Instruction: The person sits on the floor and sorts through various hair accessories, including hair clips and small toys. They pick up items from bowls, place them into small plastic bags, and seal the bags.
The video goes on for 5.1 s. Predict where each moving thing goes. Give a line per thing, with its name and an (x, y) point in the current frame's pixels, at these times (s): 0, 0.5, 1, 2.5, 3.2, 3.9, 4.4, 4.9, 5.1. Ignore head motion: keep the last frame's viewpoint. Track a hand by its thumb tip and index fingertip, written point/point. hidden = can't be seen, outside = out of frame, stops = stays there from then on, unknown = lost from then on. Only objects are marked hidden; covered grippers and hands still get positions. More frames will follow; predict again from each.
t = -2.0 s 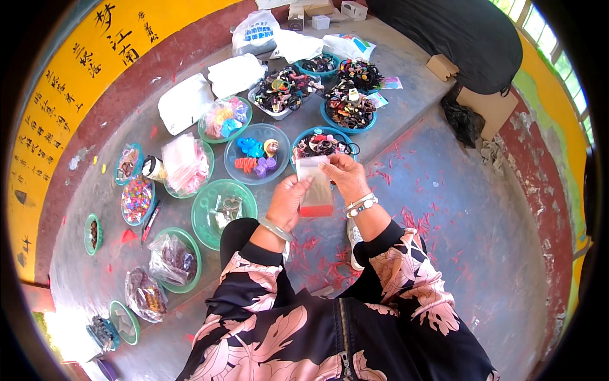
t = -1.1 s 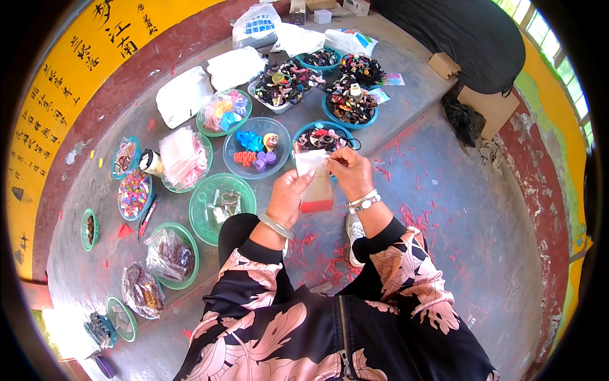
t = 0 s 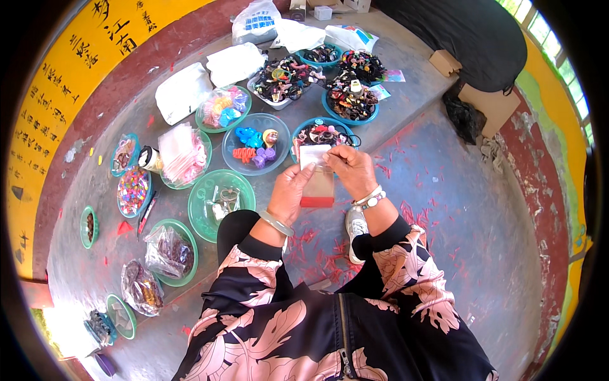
stack of small clear zip bags with red edge: (317, 175) (318, 174) (317, 176) (317, 180) (261, 141) (254, 157) stops
single small clear zip bag: hidden hidden (322, 170) (343, 149) (353, 142) (327, 143) (297, 151) (317, 162) (321, 164)
left hand: (310, 165)/(318, 166) (304, 161)/(316, 164) (307, 165)/(316, 166) (305, 168)/(311, 174) (248, 133)/(255, 134) (245, 140)/(246, 148) (284, 145)/(299, 146) (322, 165)/(333, 166) (324, 168)/(334, 168)
right hand: (326, 159)/(326, 157) (330, 155)/(328, 156) (339, 146)/(337, 148) (367, 130)/(363, 136) (378, 129)/(375, 133) (356, 132)/(349, 133) (320, 175)/(308, 170) (325, 160)/(320, 155) (330, 153)/(325, 154)

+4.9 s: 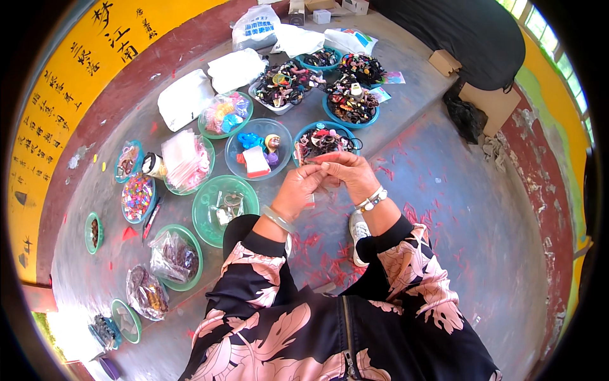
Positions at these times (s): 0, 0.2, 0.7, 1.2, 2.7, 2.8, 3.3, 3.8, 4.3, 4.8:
single small clear zip bag: (319, 166) (322, 168) (320, 166) (323, 165) (313, 154) (312, 150) (314, 155) stops
left hand: (324, 169)/(334, 170) (325, 172)/(335, 172) (314, 161)/(323, 165) (308, 157)/(319, 163) (309, 161)/(313, 162) (309, 159)/(311, 160) (322, 167)/(327, 170) (315, 166)/(327, 169) (315, 167)/(321, 167) (314, 167)/(320, 167)
right hand: (326, 164)/(322, 159) (331, 157)/(326, 158) (329, 160)/(327, 162) (338, 150)/(334, 155) (324, 171)/(325, 174) (326, 171)/(328, 171) (330, 169)/(334, 171) (335, 165)/(334, 166) (337, 167)/(337, 170) (335, 166)/(337, 170)

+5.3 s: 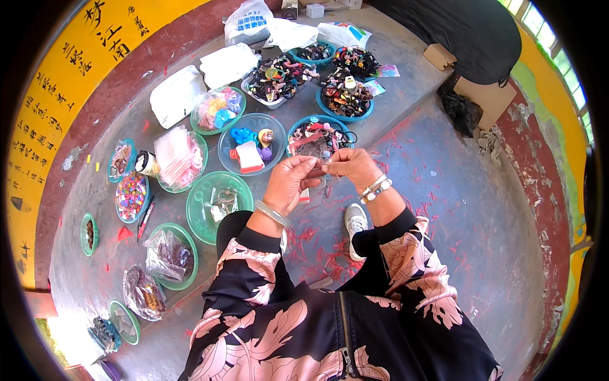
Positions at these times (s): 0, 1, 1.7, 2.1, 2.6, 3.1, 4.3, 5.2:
single small clear zip bag: (311, 151) (310, 155) (312, 158) (310, 157) (315, 154) (313, 162) (318, 164) (320, 165)
left hand: (311, 160)/(317, 160) (314, 163)/(317, 164) (315, 165)/(319, 162) (308, 160)/(314, 160) (305, 160)/(304, 159) (309, 166)/(311, 158) (313, 168)/(314, 168) (317, 171)/(322, 169)
right hand: (325, 167)/(329, 167) (324, 172)/(327, 172) (324, 177)/(331, 175) (330, 168)/(333, 163) (350, 142)/(352, 142) (334, 151)/(328, 162) (327, 166)/(322, 153) (331, 171)/(328, 163)

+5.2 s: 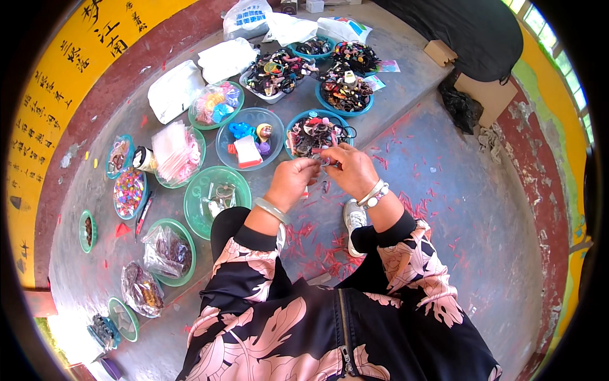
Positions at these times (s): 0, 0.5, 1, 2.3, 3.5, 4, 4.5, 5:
single small clear zip bag: (319, 160) (319, 163) (323, 168) (318, 160) (297, 147) (294, 151) (290, 148) (296, 148)
hair tie with pink ball: hidden hidden hidden hidden hidden hidden (331, 111) (347, 105)
left hand: (316, 166)/(321, 164) (316, 165)/(322, 162) (321, 179)/(325, 175) (320, 174)/(321, 166) (276, 148)/(285, 143) (277, 151)/(285, 146) (273, 149)/(279, 145) (280, 147)/(286, 143)
right hand: (330, 166)/(327, 158) (324, 169)/(325, 165) (329, 176)/(332, 178) (334, 173)/(327, 160) (346, 112)/(343, 107) (326, 123)/(337, 118) (329, 109)/(328, 110) (349, 100)/(345, 103)

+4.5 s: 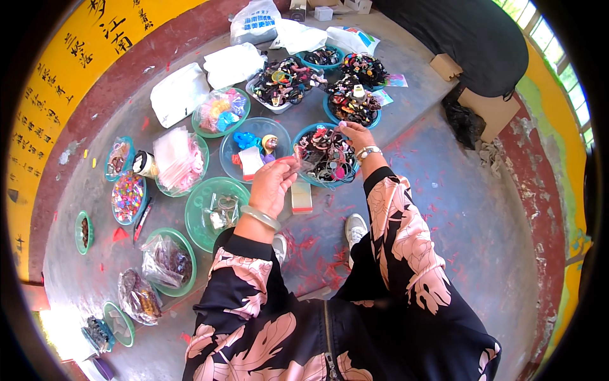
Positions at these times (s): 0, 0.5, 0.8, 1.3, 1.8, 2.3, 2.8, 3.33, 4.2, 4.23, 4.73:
single small clear zip bag: (303, 165) (308, 164) (310, 165) (308, 164) (307, 164) (306, 164) (307, 164) (307, 169) (256, 193) (256, 194) (289, 153)
hair tie with pink ball: (343, 126) (360, 122) (350, 115) (350, 119) (346, 122) (348, 121) (346, 119) (324, 128) (319, 145) (320, 144) (378, 117)
black looped hair tie: hidden hidden hidden hidden hidden hidden hidden (312, 153) (276, 173) (277, 173) hidden
left hand: (285, 164)/(291, 160) (292, 163)/(299, 158) (296, 163)/(301, 159) (296, 162)/(300, 157) (294, 162)/(299, 159) (294, 162)/(299, 159) (296, 163)/(304, 160) (304, 170)/(308, 166) (253, 193)/(261, 180) (252, 194)/(260, 181) (293, 151)/(298, 149)
right hand: (341, 124)/(340, 124) (363, 117)/(358, 120) (361, 111)/(353, 113) (360, 114)/(356, 113) (361, 116)/(355, 119) (361, 114)/(354, 118) (360, 111)/(352, 112) (329, 122)/(322, 128) (319, 142)/(313, 146) (323, 140)/(317, 144) (376, 116)/(375, 113)

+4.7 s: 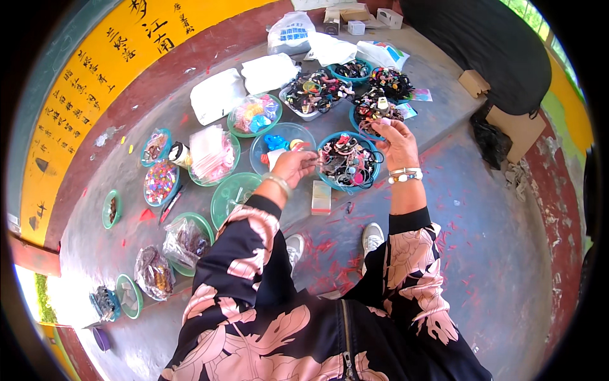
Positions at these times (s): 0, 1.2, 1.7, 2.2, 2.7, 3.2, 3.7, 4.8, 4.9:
single small clear zip bag: (306, 155) (287, 191) (303, 198) (308, 197) (311, 194) (312, 198) (315, 190) stops
hair tie with pink ball: (384, 124) (312, 184) (305, 195) (311, 195) (315, 191) (315, 195) (317, 189) stops
left hand: (310, 154)/(314, 153) (286, 188)/(289, 196) (302, 196)/(300, 201) (313, 205)/(317, 196) (316, 203)/(317, 197) (315, 201)/(314, 194) (315, 201)/(320, 185) (309, 195)/(315, 188) (308, 194)/(315, 187)
right hand: (382, 123)/(382, 120) (317, 180)/(314, 178) (308, 190)/(309, 189) (317, 194)/(312, 192) (322, 199)/(314, 187) (325, 188)/(320, 178) (327, 194)/(319, 185) (324, 196)/(322, 190) (324, 198)/(321, 191)

